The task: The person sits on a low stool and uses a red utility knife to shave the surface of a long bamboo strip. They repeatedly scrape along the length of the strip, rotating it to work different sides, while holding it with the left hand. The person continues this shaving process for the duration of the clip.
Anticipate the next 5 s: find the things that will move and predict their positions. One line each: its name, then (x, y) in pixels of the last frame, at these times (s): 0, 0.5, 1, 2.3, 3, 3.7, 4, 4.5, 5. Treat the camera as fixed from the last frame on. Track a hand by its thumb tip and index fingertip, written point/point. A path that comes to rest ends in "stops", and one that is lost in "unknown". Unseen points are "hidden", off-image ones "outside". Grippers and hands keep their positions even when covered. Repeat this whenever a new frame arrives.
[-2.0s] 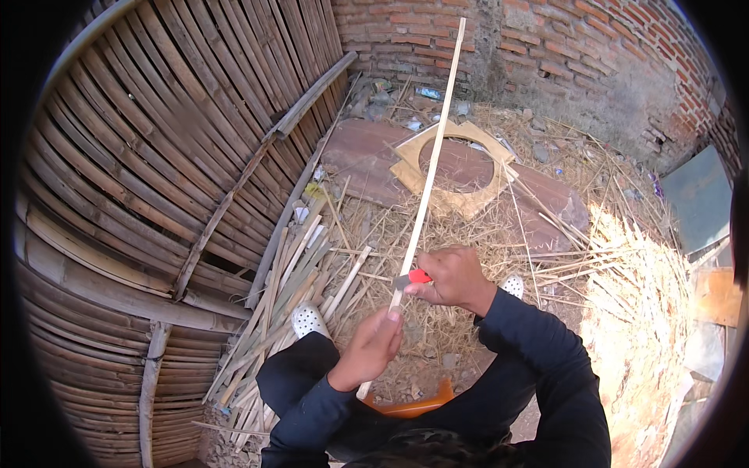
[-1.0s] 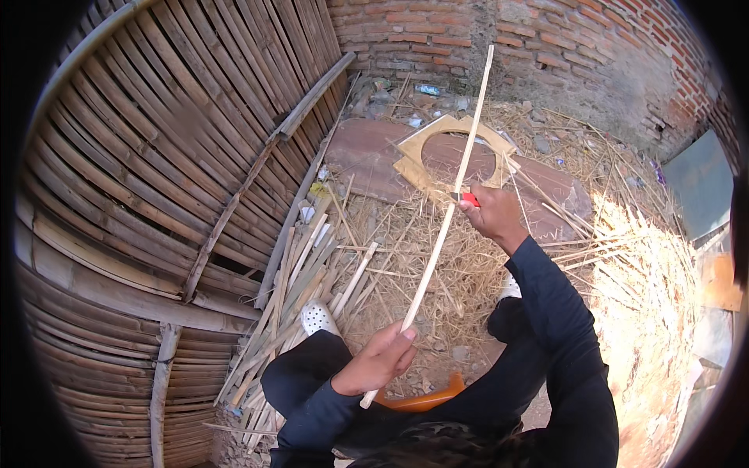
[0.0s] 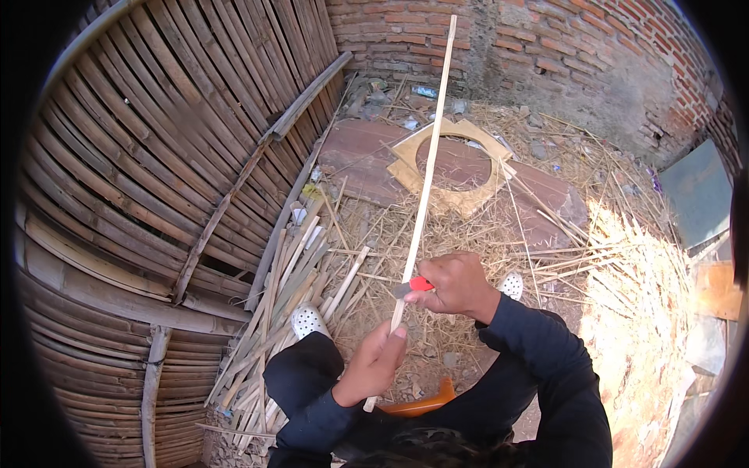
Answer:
long bamboo strip: (421, 214) (433, 235) (430, 232) (411, 224) (442, 232) (435, 217) (462, 227) (448, 226) (403, 202)
red utility knife: (421, 283) (453, 226) (454, 204) (412, 289) (469, 190) (442, 244) (493, 183) (465, 219) (432, 234)
left hand: (406, 328)/(405, 345) (407, 342)/(409, 354) (407, 346)/(408, 357) (397, 341)/(398, 351) (402, 357)/(403, 367) (401, 357)/(402, 367) (406, 359)/(401, 371) (424, 309)/(432, 318) (403, 257)/(414, 258)
right hand: (410, 278)/(437, 265) (428, 246)/(453, 243) (438, 212)/(462, 212) (400, 287)/(425, 272) (445, 200)/(467, 202) (432, 240)/(452, 235) (484, 181)/(482, 204) (456, 191)/(445, 213) (424, 244)/(426, 225)

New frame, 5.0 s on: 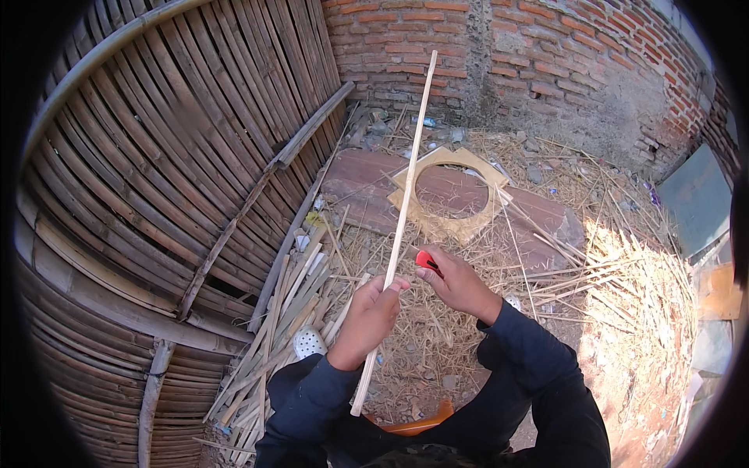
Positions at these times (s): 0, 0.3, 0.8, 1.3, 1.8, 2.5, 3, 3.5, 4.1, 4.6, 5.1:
long bamboo strip: (399, 233) (414, 243) (414, 258) (417, 269) (396, 253) (406, 273) (395, 268) (406, 284) (392, 267) stops
red utility knife: (427, 262) (424, 282) (445, 237) (449, 230) (445, 250) (432, 258) (407, 292) (464, 214) (414, 284) (402, 312) (414, 277)
left hand: (400, 283)/(410, 284) (405, 296)/(415, 291) (403, 311)/(411, 305) (403, 327)/(413, 324) (386, 320)/(402, 322) (392, 328)/(406, 338) (387, 331)/(400, 342) (396, 337)/(406, 349) (385, 330)/(393, 339) (402, 341)/(390, 343) (411, 352)/(391, 347)
right hand: (419, 272)/(422, 254) (411, 284)/(429, 275) (425, 248)/(447, 250) (433, 236)/(455, 236) (434, 253)/(454, 258) (409, 273)/(436, 272) (394, 291)/(422, 286) (461, 211)/(477, 224) (396, 300)/(423, 291) (388, 315)/(421, 304) (394, 291)/(424, 286)

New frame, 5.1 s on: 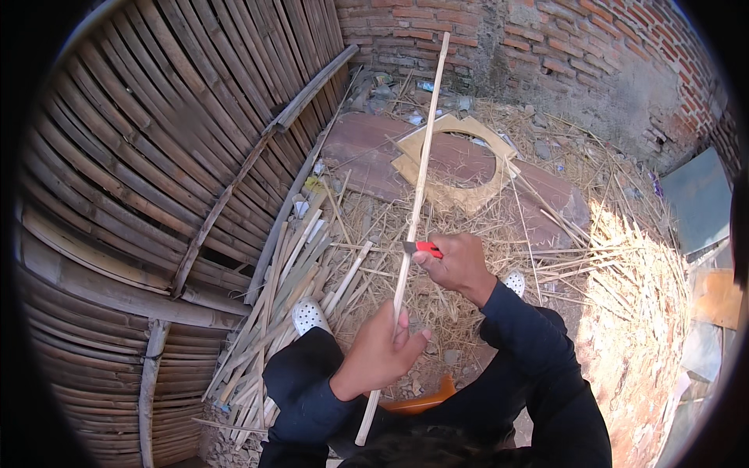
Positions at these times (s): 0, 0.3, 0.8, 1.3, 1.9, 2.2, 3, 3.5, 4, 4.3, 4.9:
long bamboo strip: (412, 238) (426, 252) (433, 243) (412, 230) (409, 236) (415, 236) (382, 222) (403, 240) (403, 250) (409, 249) (404, 225)
red utility knife: (428, 249) (451, 213) (518, 179) (421, 280) (416, 276) (435, 228) (466, 213) (411, 281) (423, 235) (436, 205) (445, 223)
left hand: (426, 333)/(405, 327) (430, 347)/(410, 340) (415, 331)/(395, 335) (416, 319)/(399, 324) (419, 335)/(401, 327) (425, 344)/(406, 332) (397, 322)/(375, 321) (411, 330)/(397, 322) (412, 345)/(398, 337) (418, 331)/(401, 326) (402, 318)/(386, 328)
right hand: (408, 264)/(438, 259) (426, 227)/(453, 228) (499, 175)/(509, 197) (407, 289)/(433, 273) (403, 278)/(427, 266) (421, 235)/(450, 231) (448, 215)/(467, 230) (396, 285)/(423, 271) (408, 243)/(435, 244) (420, 212)/(447, 208) (429, 230)/(450, 237)

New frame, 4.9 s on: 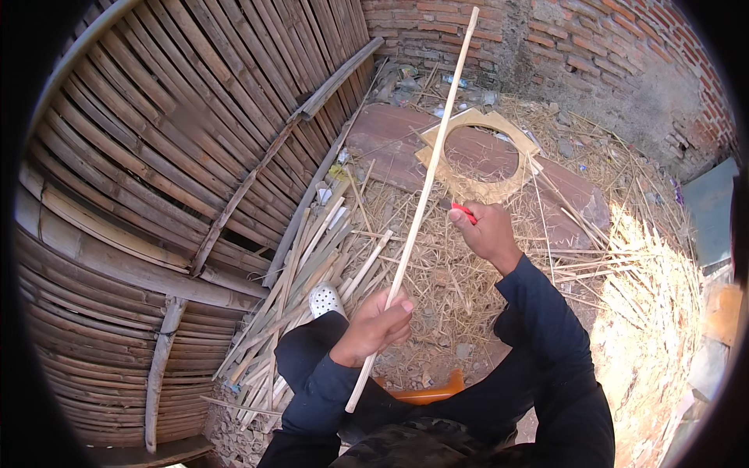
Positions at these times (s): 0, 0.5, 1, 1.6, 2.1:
long bamboo strip: (421, 209) (416, 216) (426, 229) (442, 238) (467, 219)
red utility knife: (463, 212) (421, 272) (456, 191) (495, 166) (514, 180)
left hand: (414, 302)/(397, 311) (421, 304)/(404, 301) (430, 316)/(410, 309) (432, 351)/(410, 346) (430, 345)/(407, 350)
right hand: (447, 217)/(468, 226) (405, 286)/(436, 266) (432, 209)/(459, 211) (490, 168)/(505, 187) (532, 151)/(497, 172)

